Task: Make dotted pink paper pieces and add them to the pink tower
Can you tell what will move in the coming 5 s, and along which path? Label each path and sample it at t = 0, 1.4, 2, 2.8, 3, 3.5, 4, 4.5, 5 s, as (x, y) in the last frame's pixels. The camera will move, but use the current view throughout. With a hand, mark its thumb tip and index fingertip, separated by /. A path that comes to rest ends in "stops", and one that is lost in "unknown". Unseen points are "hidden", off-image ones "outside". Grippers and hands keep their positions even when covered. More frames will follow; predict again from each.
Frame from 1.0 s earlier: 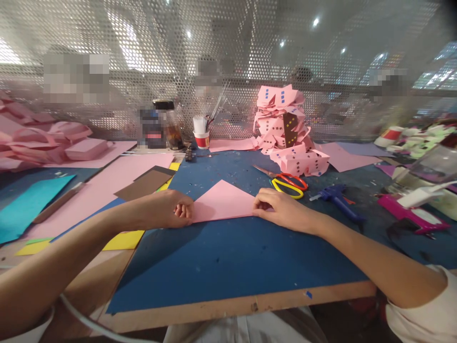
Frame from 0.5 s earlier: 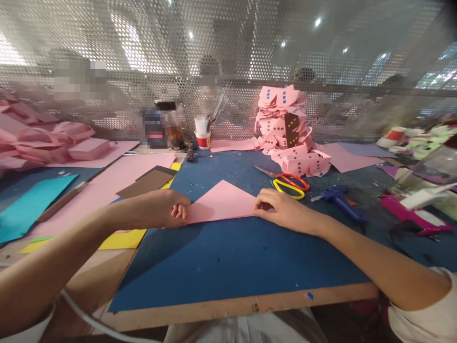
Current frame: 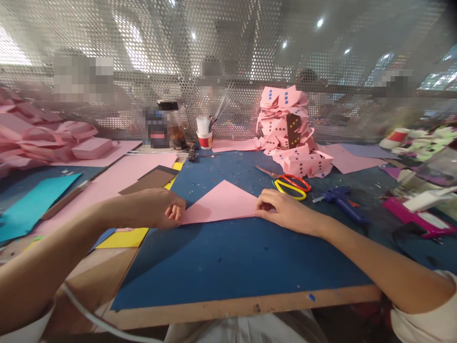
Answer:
left hand: (172, 218)/(176, 224) (215, 217)/(211, 220) (214, 215)/(210, 218) (220, 213)/(223, 216) (219, 216)/(235, 217) (217, 219)/(237, 218) stops

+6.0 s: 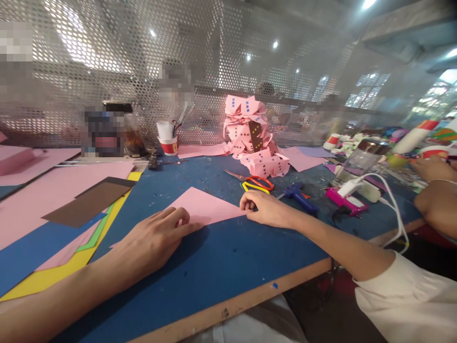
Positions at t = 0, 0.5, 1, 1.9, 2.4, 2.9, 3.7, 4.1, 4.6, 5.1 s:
left hand: (182, 229)/(203, 227) (182, 229)/(205, 224) (183, 227)/(205, 223) (193, 226)/(194, 229) (192, 227)/(193, 229) (189, 229)/(190, 230) (181, 230)/(180, 231) (177, 230)/(177, 231) (174, 231)/(175, 232) (167, 233)/(169, 233)
right hand: (251, 212)/(244, 210) (257, 210)/(245, 210) (250, 199)/(243, 202) (236, 223)/(237, 221) stops

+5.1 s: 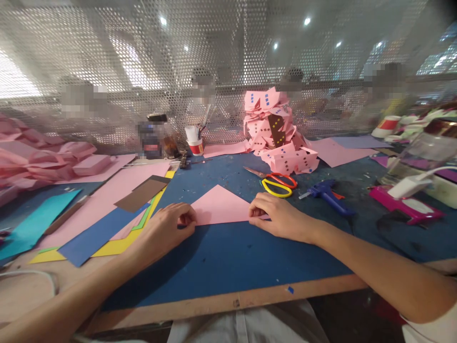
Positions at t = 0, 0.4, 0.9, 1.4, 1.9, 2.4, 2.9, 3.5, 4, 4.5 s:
left hand: (191, 223)/(193, 223) (189, 223)/(190, 223) (188, 223)/(189, 223) (182, 225)/(186, 225) (178, 225)/(182, 226) (173, 225)/(178, 226) (170, 226)/(174, 225) (164, 227)/(169, 227) (156, 227)/(166, 226) (156, 227)/(163, 226)

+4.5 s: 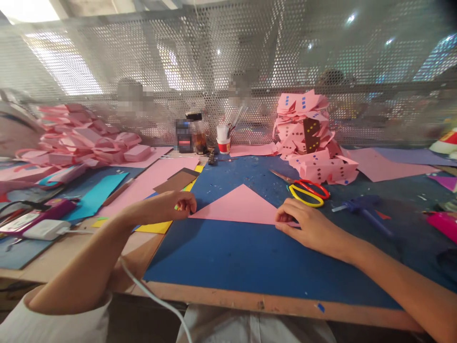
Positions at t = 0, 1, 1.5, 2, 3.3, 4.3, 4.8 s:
left hand: (187, 214)/(192, 215) (190, 215)/(192, 215) (203, 206)/(201, 207) (213, 215)/(211, 218) (215, 214)/(214, 219) unknown

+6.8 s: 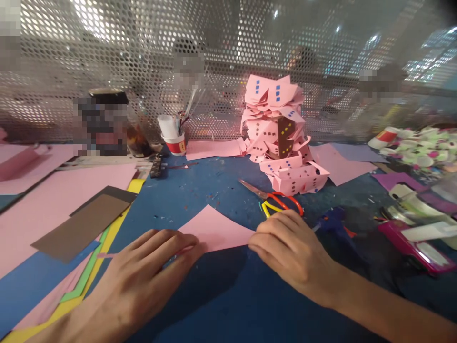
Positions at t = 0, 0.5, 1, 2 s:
pink paper triangle: (211, 232) (209, 209) (207, 230) (211, 235)
left hand: (184, 259)/(204, 254) (178, 249)/(199, 239) (187, 262)/(198, 258) (184, 266)/(195, 256)
right hand: (259, 245)/(251, 247) (261, 238)/(250, 238) (241, 250)/(244, 253) (273, 207)/(272, 200)

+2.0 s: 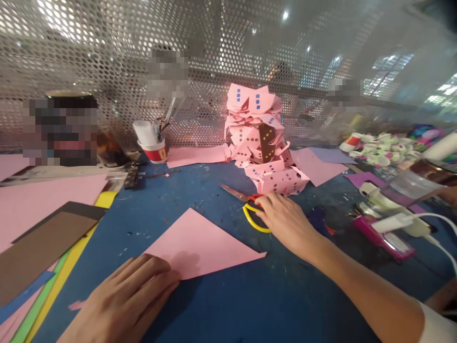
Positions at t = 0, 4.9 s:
right hand: (259, 212)/(258, 205) (288, 183)/(290, 169)

